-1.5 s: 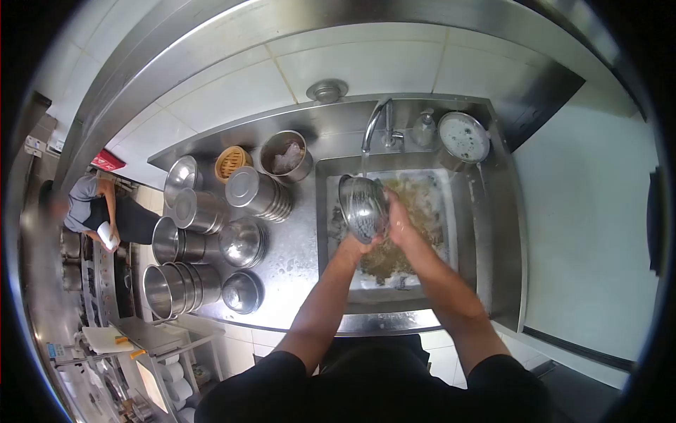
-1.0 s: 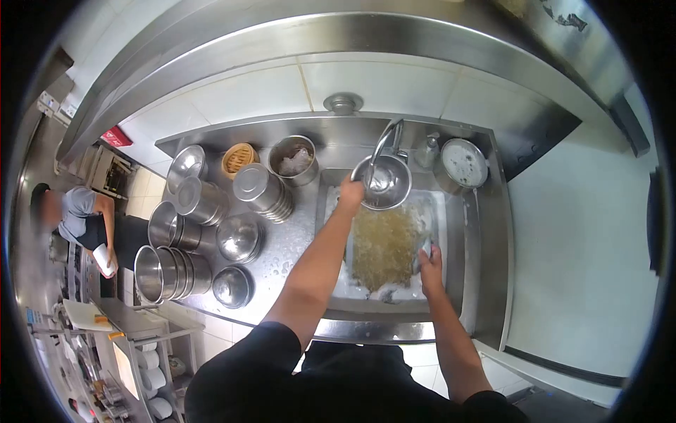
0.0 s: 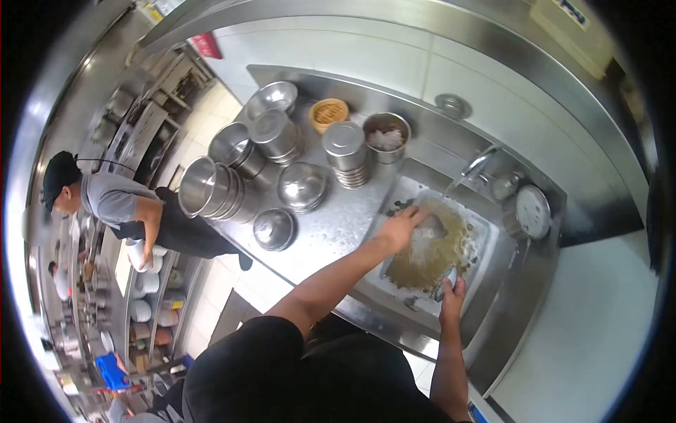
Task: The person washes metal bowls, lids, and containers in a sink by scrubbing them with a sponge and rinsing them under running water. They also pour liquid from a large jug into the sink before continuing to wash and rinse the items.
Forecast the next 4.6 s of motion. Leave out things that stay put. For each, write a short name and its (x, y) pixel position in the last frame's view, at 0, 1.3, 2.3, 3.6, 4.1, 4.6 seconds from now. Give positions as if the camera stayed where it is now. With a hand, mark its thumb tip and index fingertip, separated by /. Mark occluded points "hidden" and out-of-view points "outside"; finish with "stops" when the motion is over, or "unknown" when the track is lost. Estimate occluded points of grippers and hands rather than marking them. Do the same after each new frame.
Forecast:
blue-grey sponge: (447, 283) (433, 313) (435, 312) (435, 313) (468, 230) (462, 219)
steel bowl: hidden hidden hidden (451, 235) (441, 224) (451, 212)
left hand: (405, 228)/(423, 208) (458, 253)/(450, 235) (442, 214)/(438, 218) (436, 231)/(441, 217) (432, 213)/(447, 197) (439, 197)/(465, 181)
right hand: (446, 279)/(449, 275) (429, 317)/(440, 310) (431, 316)/(443, 309) (431, 316)/(444, 311) (467, 229)/(473, 229) (459, 221)/(470, 221)

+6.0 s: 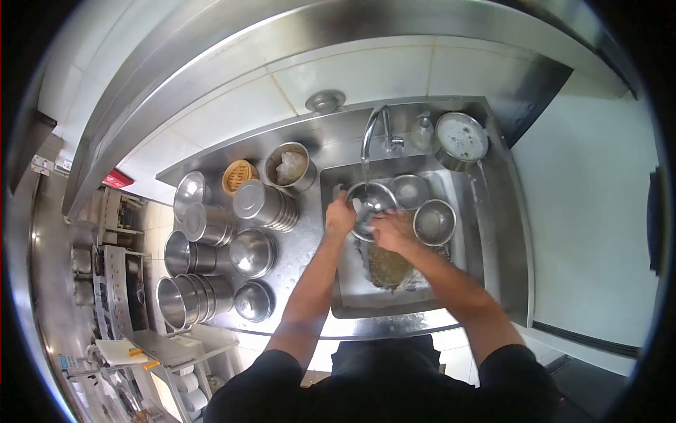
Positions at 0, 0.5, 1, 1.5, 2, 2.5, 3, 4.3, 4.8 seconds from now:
blue-grey sponge: (376, 222) (394, 202) (364, 227) (391, 218) (436, 242) (437, 242) (440, 243) (449, 243) (396, 176)
steel bowl: (371, 209) (385, 213) (364, 204) (370, 197) (371, 197) (372, 182) (376, 195) (250, 252) (250, 252)
steel bowl: (410, 191) (410, 191) (410, 191) (410, 191) (410, 191) (410, 191) (410, 191) (405, 197) (378, 196)
left hand: (350, 201)/(347, 192) (366, 205)/(359, 200) (365, 222)/(370, 221) (368, 204)/(369, 207) (363, 210)/(358, 201) (354, 185)/(356, 187) (356, 198)/(355, 180) (393, 203)/(390, 202) (358, 191)/(365, 196)
right hand: (380, 226)/(378, 219) (390, 216)/(387, 210) (372, 237)/(370, 225) (400, 204)/(389, 203) (441, 235)/(439, 231) (442, 233)/(438, 231) (448, 239)/(445, 236) (454, 235)/(450, 231) (399, 186)/(405, 169)

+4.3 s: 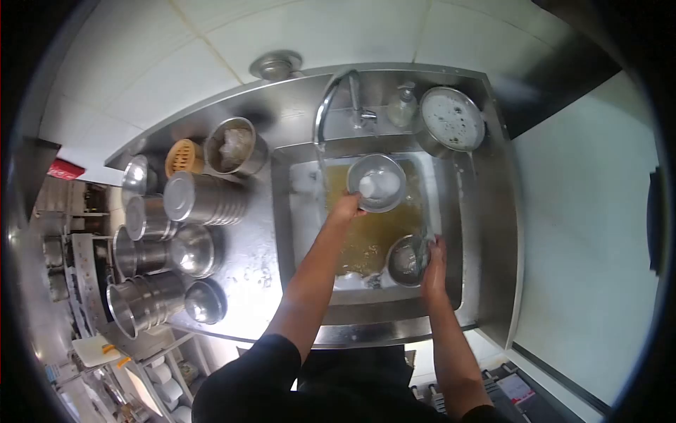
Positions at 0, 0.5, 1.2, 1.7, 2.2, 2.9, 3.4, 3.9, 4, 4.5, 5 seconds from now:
blue-grey sponge: (426, 250) (363, 167) (345, 188) (328, 238) (359, 214) (416, 270) (464, 117) (458, 114) (470, 155) (360, 223) (339, 233)
steel bowl: (376, 183) (343, 183) (335, 197) (336, 189) (330, 189) (340, 189) (194, 250) stops
steel bowl: (409, 260) (409, 260) (409, 260) (409, 260) (409, 260) (409, 260) (409, 260) (409, 260) (411, 264) (370, 211) (338, 202)
left hand: (361, 190)/(358, 187) (314, 179)/(324, 185) (317, 189)/(317, 194) (328, 216)/(334, 219) (329, 205)/(330, 205) (307, 193)/(310, 177) (170, 291)/(154, 267) (351, 265)/(339, 245) (396, 258)/(380, 239) (351, 205)/(348, 210) (318, 202)/(316, 208)
right hand: (433, 241)/(428, 233) (366, 180)/(375, 159) (345, 197)/(344, 190) (338, 249)/(333, 237) (359, 213)/(358, 206) (413, 266)/(416, 262) (464, 119)/(472, 108) (456, 122)/(467, 111) (465, 158)/(476, 151) (350, 237)/(350, 228) (345, 236)/(343, 224)

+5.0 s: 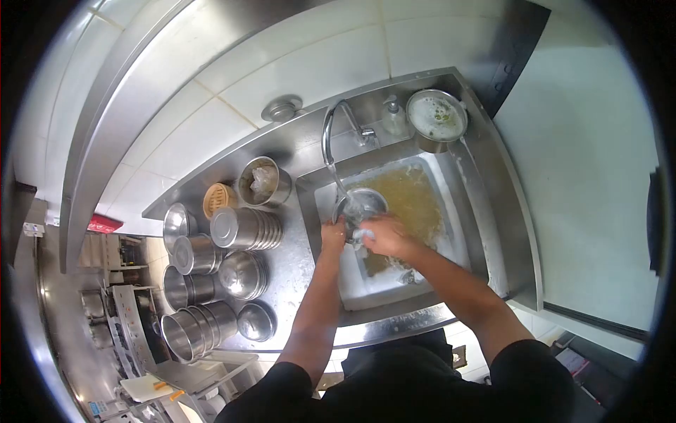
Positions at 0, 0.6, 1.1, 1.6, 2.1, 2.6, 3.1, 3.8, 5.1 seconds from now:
blue-grey sponge: (362, 234) (369, 217) (417, 261) (427, 262) (436, 268) (460, 267) (461, 264) (462, 264) (366, 194)
steel bowl: (360, 213) (344, 201) (362, 177) (366, 179) (241, 275) stops
steel bowl: hidden hidden hidden hidden hidden hidden hidden (424, 227) (368, 214)
left hand: (342, 215)/(342, 221) (362, 211)/(356, 201) (336, 192)/(334, 181) (338, 187)/(331, 178) (223, 301)/(206, 284) (344, 257)/(337, 242) (416, 240)/(405, 229) (406, 224)/(405, 212) (354, 201)/(355, 204)
right hand: (368, 235)/(365, 226) (370, 204)/(365, 204) (419, 254)/(418, 253) (427, 256)/(427, 254) (436, 265)/(436, 262) (460, 270)/(465, 259) (460, 269)/(466, 258) (460, 268)/(467, 259) (364, 206)/(366, 198)

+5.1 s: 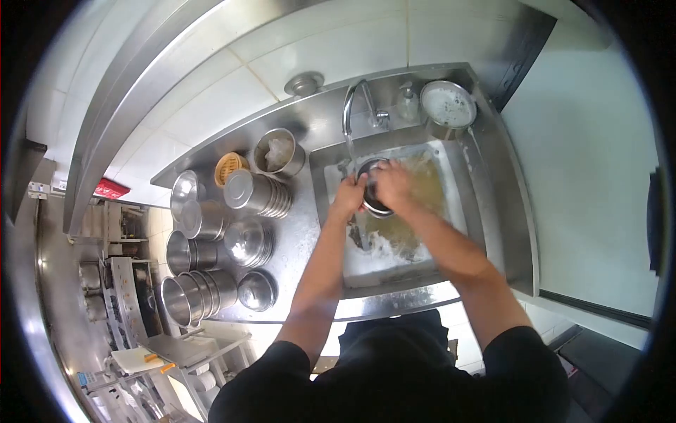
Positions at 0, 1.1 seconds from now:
blue-grey sponge: (378, 169) (396, 186)
steel bowl: (378, 188) (369, 161)
left hand: (367, 174)/(366, 179) (353, 159)/(348, 154)
right hand: (375, 180)/(377, 173) (403, 177)/(404, 173)

